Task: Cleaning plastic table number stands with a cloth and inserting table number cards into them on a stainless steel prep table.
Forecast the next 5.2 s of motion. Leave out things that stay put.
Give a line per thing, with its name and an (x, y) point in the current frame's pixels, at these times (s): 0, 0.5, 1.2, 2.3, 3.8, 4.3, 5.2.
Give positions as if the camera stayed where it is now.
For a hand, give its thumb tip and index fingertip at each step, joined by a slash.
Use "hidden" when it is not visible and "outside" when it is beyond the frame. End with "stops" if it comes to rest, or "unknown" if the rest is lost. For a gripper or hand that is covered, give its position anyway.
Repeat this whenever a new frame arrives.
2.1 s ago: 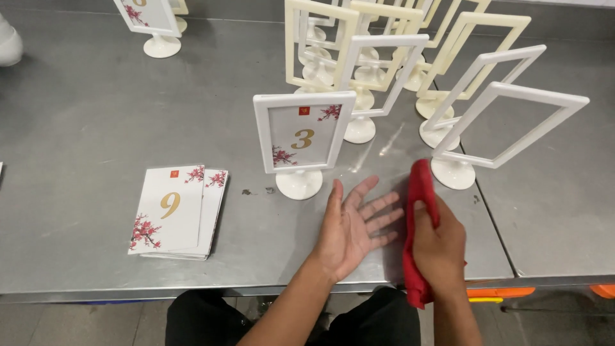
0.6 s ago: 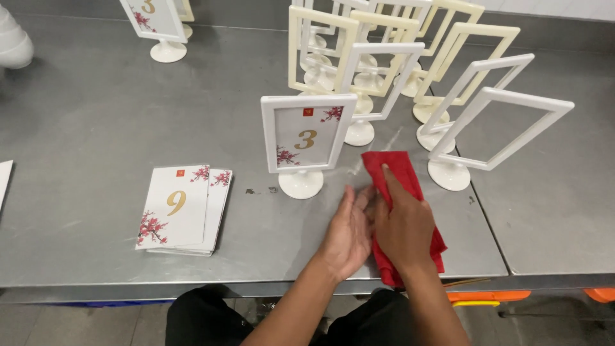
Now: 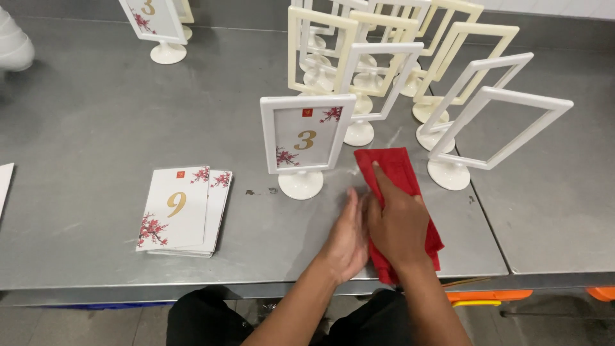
red cloth: (396, 213) (377, 228) (440, 244) (406, 220) (390, 204) (386, 193) (390, 236)
clear plastic sheet: (381, 216) (384, 214) (420, 226) (375, 222) hidden hidden hidden
left hand: (349, 184)/(382, 181) (349, 187)/(388, 193) (403, 196)/(383, 175) (339, 179)/(382, 177) (348, 179)/(381, 182) (345, 176)/(382, 178) (344, 183)/(397, 193)
right hand: (375, 196)/(373, 168) (355, 214)/(348, 183) (443, 213)/(425, 222) (385, 202)/(382, 174) (373, 182)/(376, 162) (368, 172)/(369, 157) (372, 204)/(374, 185)

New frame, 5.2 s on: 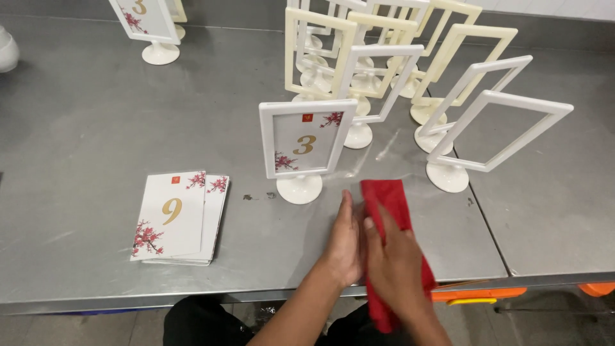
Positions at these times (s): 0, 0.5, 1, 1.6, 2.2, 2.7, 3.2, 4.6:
red cloth: (394, 248) (394, 249) (400, 227) (399, 220) (371, 233) stops
clear plastic sheet: hidden hidden hidden (380, 229) (357, 223) (337, 67) (342, 71) (353, 88)
left hand: (344, 189)/(396, 198) (344, 187)/(383, 199) (350, 190)/(392, 185) (355, 204)/(378, 198) (330, 210)/(350, 182) (291, 122)/(271, 79) (284, 115)/(292, 96) (296, 113)/(302, 115)
right hand: (372, 210)/(374, 190) (376, 223)/(375, 196) (386, 200)/(381, 181) (386, 193)/(382, 170) (360, 231)/(352, 223) (375, 58)/(370, 57) (371, 65)/(366, 61) (354, 89)/(349, 83)

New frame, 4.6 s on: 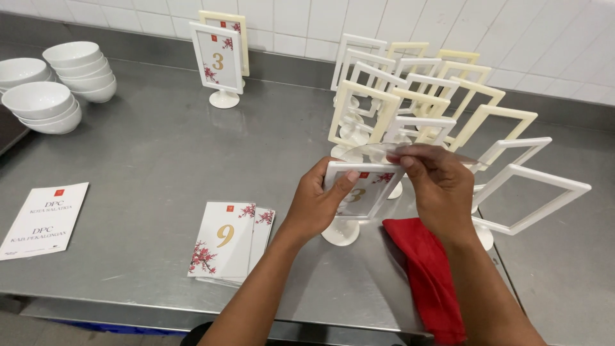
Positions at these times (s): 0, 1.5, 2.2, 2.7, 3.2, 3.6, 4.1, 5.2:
clear plastic sheet: (404, 156) (414, 190) (427, 302) (438, 295) (451, 292) (457, 291) (451, 291) (440, 294)
white stand with number 3 card: (357, 195) (363, 205) (356, 235) (357, 228) stops
left hand: (358, 171)/(358, 171) (360, 183)/(360, 184) (333, 259)/(361, 255) (330, 253)/(359, 245) stops
right hand: (405, 157)/(401, 151) (411, 176)/(401, 170) (430, 295)/(422, 272) (462, 309)/(450, 275) (477, 299)/(466, 263) (490, 296)/(479, 264) (482, 284)/(473, 265) (469, 287)/(461, 272)

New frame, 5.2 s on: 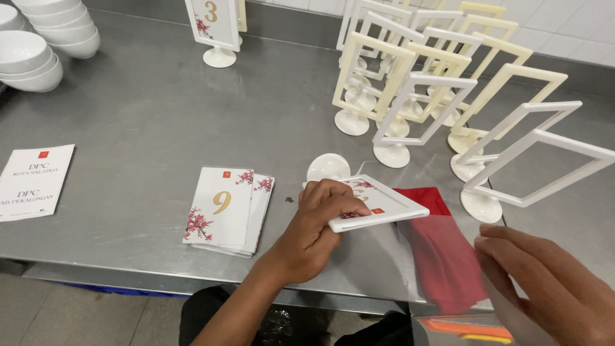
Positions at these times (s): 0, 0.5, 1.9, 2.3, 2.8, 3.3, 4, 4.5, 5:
clear plastic sheet: (450, 269) (435, 268) (427, 222) (387, 162) (374, 90) (379, 95) (370, 106) (353, 138) (349, 151)
white stand with number 3 card: (363, 200) (361, 199) (357, 195) (355, 169) (345, 157) stops
left hand: (329, 227)/(367, 216) (327, 226)/(365, 213) (340, 215)/(367, 201) (338, 160)/(356, 153) (333, 135)/(345, 137) (337, 144)/(344, 147) (340, 139)/(342, 134) (337, 154)/(341, 151) (340, 153)/(339, 163)
right hand: (482, 263)/(475, 247) (474, 274)/(454, 246) (419, 217)/(416, 208) (409, 144)/(402, 144) (412, 83)/outside (409, 90)/(406, 59) (401, 96)/(399, 65) (382, 126)/(380, 98) (379, 136)/(377, 110)

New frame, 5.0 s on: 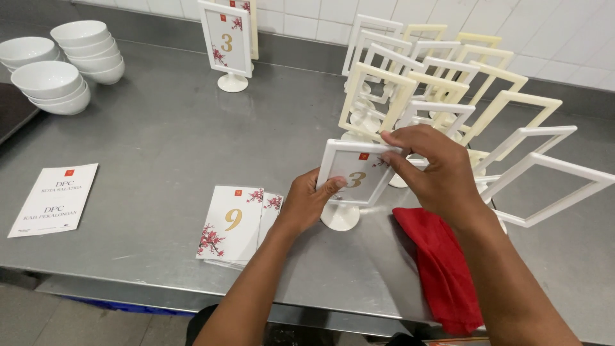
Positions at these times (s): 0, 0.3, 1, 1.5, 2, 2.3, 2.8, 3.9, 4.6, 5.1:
red cloth: (440, 269) (440, 269) (440, 269) (447, 265) (398, 239) (375, 255) (398, 258) (353, 243) (350, 252) (349, 252)
left hand: (348, 173)/(348, 182) (343, 177)/(343, 186) (342, 188)/(340, 189) (336, 202)/(332, 196) (340, 198)/(335, 199) (339, 198)/(336, 202) (333, 201)/(335, 197) (334, 202)/(342, 180) stops
right hand: (385, 157)/(384, 133) (384, 160)/(380, 136) (396, 171)/(411, 129) (412, 250)/(414, 224) (361, 223)/(356, 211) (343, 243)/(334, 229) (385, 241)/(365, 224) (344, 226)/(331, 204) (344, 225)/(335, 202) (342, 228)/(333, 206)

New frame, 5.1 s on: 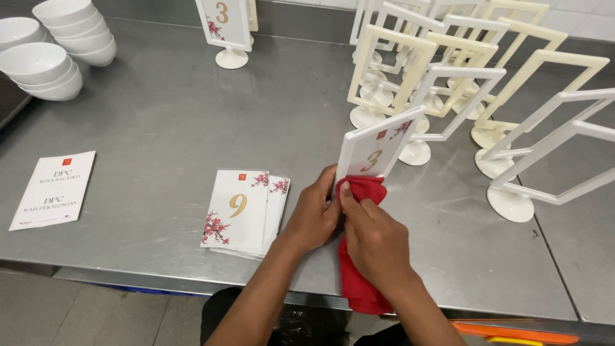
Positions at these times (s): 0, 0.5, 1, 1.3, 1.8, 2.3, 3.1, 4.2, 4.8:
red cloth: (363, 240) (363, 233) (371, 243) (370, 236) (404, 233) (389, 247) (415, 245) (410, 241) (406, 237)
left hand: (346, 188)/(352, 166) (345, 197)/(353, 178) (345, 196)/(351, 173) (346, 194)/(350, 172) (347, 192)/(355, 172) (351, 189)/(360, 177) stops
right hand: (354, 212)/(343, 189) (350, 204)/(332, 182) (358, 208)/(339, 191) (359, 211)/(345, 194) (394, 199)/(394, 174) (368, 221)/(365, 194) (393, 215)/(377, 203) (384, 216)/(368, 202) (376, 212)/(365, 203)

